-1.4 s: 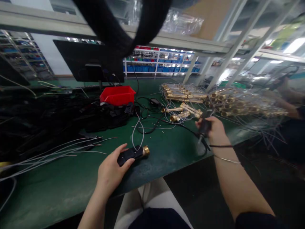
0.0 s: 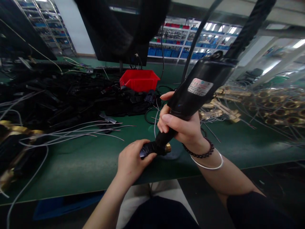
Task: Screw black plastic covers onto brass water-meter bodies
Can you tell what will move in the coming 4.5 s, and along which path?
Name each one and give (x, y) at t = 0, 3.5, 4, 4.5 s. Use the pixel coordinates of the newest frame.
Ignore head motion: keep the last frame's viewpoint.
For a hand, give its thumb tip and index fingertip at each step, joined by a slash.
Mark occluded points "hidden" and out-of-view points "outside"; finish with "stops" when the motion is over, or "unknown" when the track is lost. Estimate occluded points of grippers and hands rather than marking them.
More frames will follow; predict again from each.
black electric screwdriver: (192, 97) (255, 146) stops
brass meter body with grey wires: (201, 104) (201, 104) (199, 105) (268, 57)
right hand: (162, 118)/(163, 99) (226, 109)/(213, 98) (192, 105)/(192, 104) (252, 63)/(252, 60)

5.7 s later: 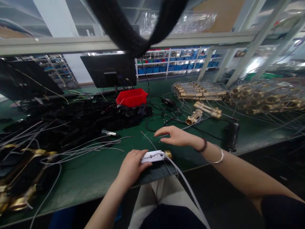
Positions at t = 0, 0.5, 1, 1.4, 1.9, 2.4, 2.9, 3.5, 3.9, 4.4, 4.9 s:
brass meter body with grey wires: (154, 156) (153, 157) (148, 157) stops
black plastic cover: hidden hidden hidden (133, 136) (132, 140) (138, 143) (134, 134) (137, 133) (138, 133) (137, 133) (139, 134)
left hand: (149, 163)/(148, 153) (149, 162)/(147, 153) (117, 140)/(120, 135) (131, 133)/(133, 131) (134, 143)/(130, 133) (135, 150)/(141, 138) (136, 134)/(137, 134) (134, 128)/(139, 135) (137, 129)/(141, 133) (134, 127)/(139, 135) (140, 131)/(144, 136)
right hand: (159, 146)/(153, 141) (166, 118)/(165, 126) (170, 114)/(166, 115) (176, 110)/(173, 112) (162, 124)/(158, 124) (160, 126)/(157, 127) (159, 127)/(158, 129) (159, 127)/(158, 129) (159, 127)/(158, 128) (159, 128)/(158, 130) (154, 131)/(153, 130)

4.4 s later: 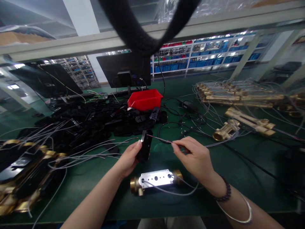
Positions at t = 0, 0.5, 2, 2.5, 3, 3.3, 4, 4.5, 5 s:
black plastic cover: (145, 146) (149, 148) (156, 150) (156, 154) (159, 155) (166, 149) (164, 166) (160, 173) (155, 164)
left hand: (142, 140)/(148, 147) (149, 146)/(154, 149) (159, 156)/(159, 142) (159, 160)/(156, 147) (162, 162)/(161, 147) (152, 160)/(149, 140) (158, 172)/(162, 170) (147, 176)/(152, 173) (145, 168)/(143, 152)
right hand: (175, 144)/(173, 147) (168, 147)/(165, 146) (166, 147)/(163, 139) (243, 155)/(236, 145) (180, 167)/(172, 140) (169, 161)/(165, 148) (174, 186)/(163, 163) (168, 187)/(161, 165) (164, 166)/(159, 162)

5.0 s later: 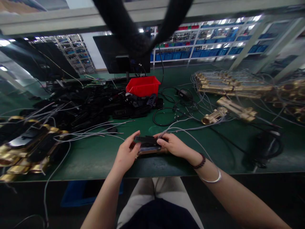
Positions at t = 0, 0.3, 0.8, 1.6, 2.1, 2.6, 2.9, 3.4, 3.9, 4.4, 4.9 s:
brass meter body with grey wires: (150, 150) (150, 150) (150, 150) (150, 150) (150, 150) (149, 158) (148, 160) (148, 156) (157, 151) (157, 153) (152, 154)
black plastic cover: (148, 141) (147, 140) (148, 141) (149, 145) (149, 147) (149, 152) (148, 155) (149, 153) (155, 151) (155, 152) (152, 154)
left hand: (139, 143)/(138, 131) (139, 144)/(141, 137) (139, 144)/(142, 140) (138, 148)/(141, 142) (138, 149)/(142, 143) (137, 156)/(144, 148) (136, 155)/(142, 146) (140, 151)/(145, 144) (149, 155)/(150, 146) (151, 157)/(154, 147) (152, 158)/(154, 148)
right hand: (155, 141)/(152, 139) (155, 135)/(154, 144) (157, 143)/(153, 141) (159, 148)/(153, 142) (161, 147)/(157, 144) (161, 158)/(156, 153) (162, 158)/(155, 157) (161, 157)/(156, 156) (185, 135)/(183, 134) (190, 123)/(189, 123) (157, 152)/(159, 152)

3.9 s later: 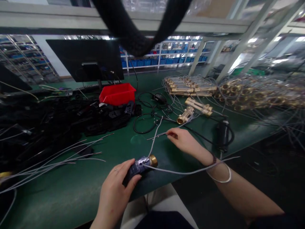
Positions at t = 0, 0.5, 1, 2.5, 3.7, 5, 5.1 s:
black electric screwdriver: (223, 135) (223, 135) (223, 135) (223, 135) hidden (155, 127) (153, 124)
brass meter body with grey wires: (142, 167) (142, 169) (137, 171) (131, 173) (141, 169) stops
black plastic cover: (140, 165) (141, 167) (137, 170) (128, 171) (140, 166) stops
left hand: (134, 173)/(134, 161) (137, 173)/(138, 161) (138, 175)/(139, 162) (133, 168)/(131, 153) (138, 173)/(134, 153) (141, 173)/(137, 155) (141, 173)/(137, 155)
right hand: (166, 139)/(164, 138) (168, 128)/(168, 129) (143, 167)/(144, 166) (125, 168)/(126, 165) (293, 161)/(237, 130) (125, 155)/(122, 140) (126, 154)/(120, 132)

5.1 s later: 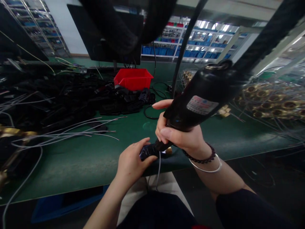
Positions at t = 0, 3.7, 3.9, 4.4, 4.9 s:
black electric screwdriver: (196, 105) (220, 126) stops
brass meter body with grey wires: (217, 103) (217, 103) (217, 103) (213, 100) (290, 33)
right hand: (156, 131)/(153, 110) (255, 110)/(253, 105) (226, 86)/(225, 86) (209, 99)/(211, 98) outside/(267, 33)

